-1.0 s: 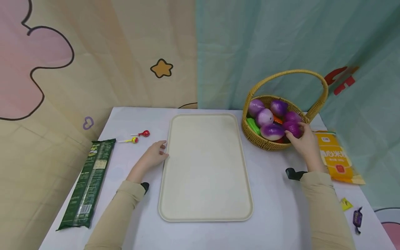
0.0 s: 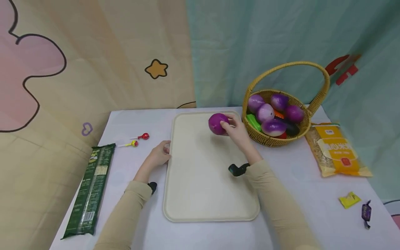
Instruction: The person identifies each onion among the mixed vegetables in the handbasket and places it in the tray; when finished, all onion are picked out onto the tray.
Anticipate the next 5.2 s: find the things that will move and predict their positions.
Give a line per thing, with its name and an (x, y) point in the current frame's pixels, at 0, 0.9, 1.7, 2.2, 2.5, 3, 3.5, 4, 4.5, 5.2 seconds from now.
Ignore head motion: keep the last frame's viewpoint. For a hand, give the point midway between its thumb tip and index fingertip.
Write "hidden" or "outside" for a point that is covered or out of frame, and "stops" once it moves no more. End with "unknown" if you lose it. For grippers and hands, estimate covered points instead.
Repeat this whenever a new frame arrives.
small magenta onion: (218, 124) (194, 129) stops
flat purple and white onion: (273, 127) (273, 127) (273, 127) (274, 127) (274, 126) (233, 119) (217, 125) (215, 125) stops
right hand: (222, 119) (201, 122) (280, 116) (276, 122) (274, 121) (233, 118) (216, 124) (215, 124) (228, 115) (271, 107)

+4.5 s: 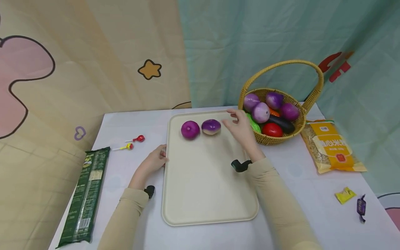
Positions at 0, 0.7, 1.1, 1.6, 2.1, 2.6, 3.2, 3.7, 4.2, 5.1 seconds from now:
pale lilac onion: (261, 112) (261, 112) (261, 112) (263, 110) (220, 132) (192, 150) stops
right hand: (224, 115) (267, 105) (263, 108) (264, 107) (219, 130) (188, 149) (189, 148) (226, 128) (287, 105) (286, 108)

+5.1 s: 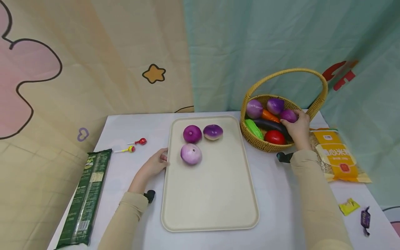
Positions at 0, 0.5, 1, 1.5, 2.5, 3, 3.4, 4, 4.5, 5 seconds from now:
magenta onion with pale patch: (289, 117) (286, 115) (240, 135) (214, 150) (210, 155) stops
large light purple onion: (254, 109) (254, 109) (254, 109) (254, 109) (254, 109) (254, 109) (254, 108) (255, 107) (264, 112) (242, 142)
right hand: (289, 115) (286, 113) (241, 134) (213, 149) (221, 140) (261, 102) (260, 103) (255, 107) (264, 110) (240, 143)

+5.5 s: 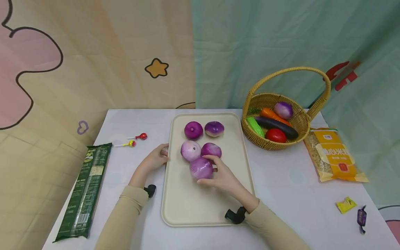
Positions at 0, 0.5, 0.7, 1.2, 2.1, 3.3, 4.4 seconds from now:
large light purple onion: (201, 169) (190, 178) stops
violet and white onion: (283, 110) (283, 110) (283, 110) (283, 110) (283, 110) (285, 104) (222, 174)
right hand: (199, 169) (187, 179) (188, 179) (217, 152) (293, 95) (288, 101) (226, 170)

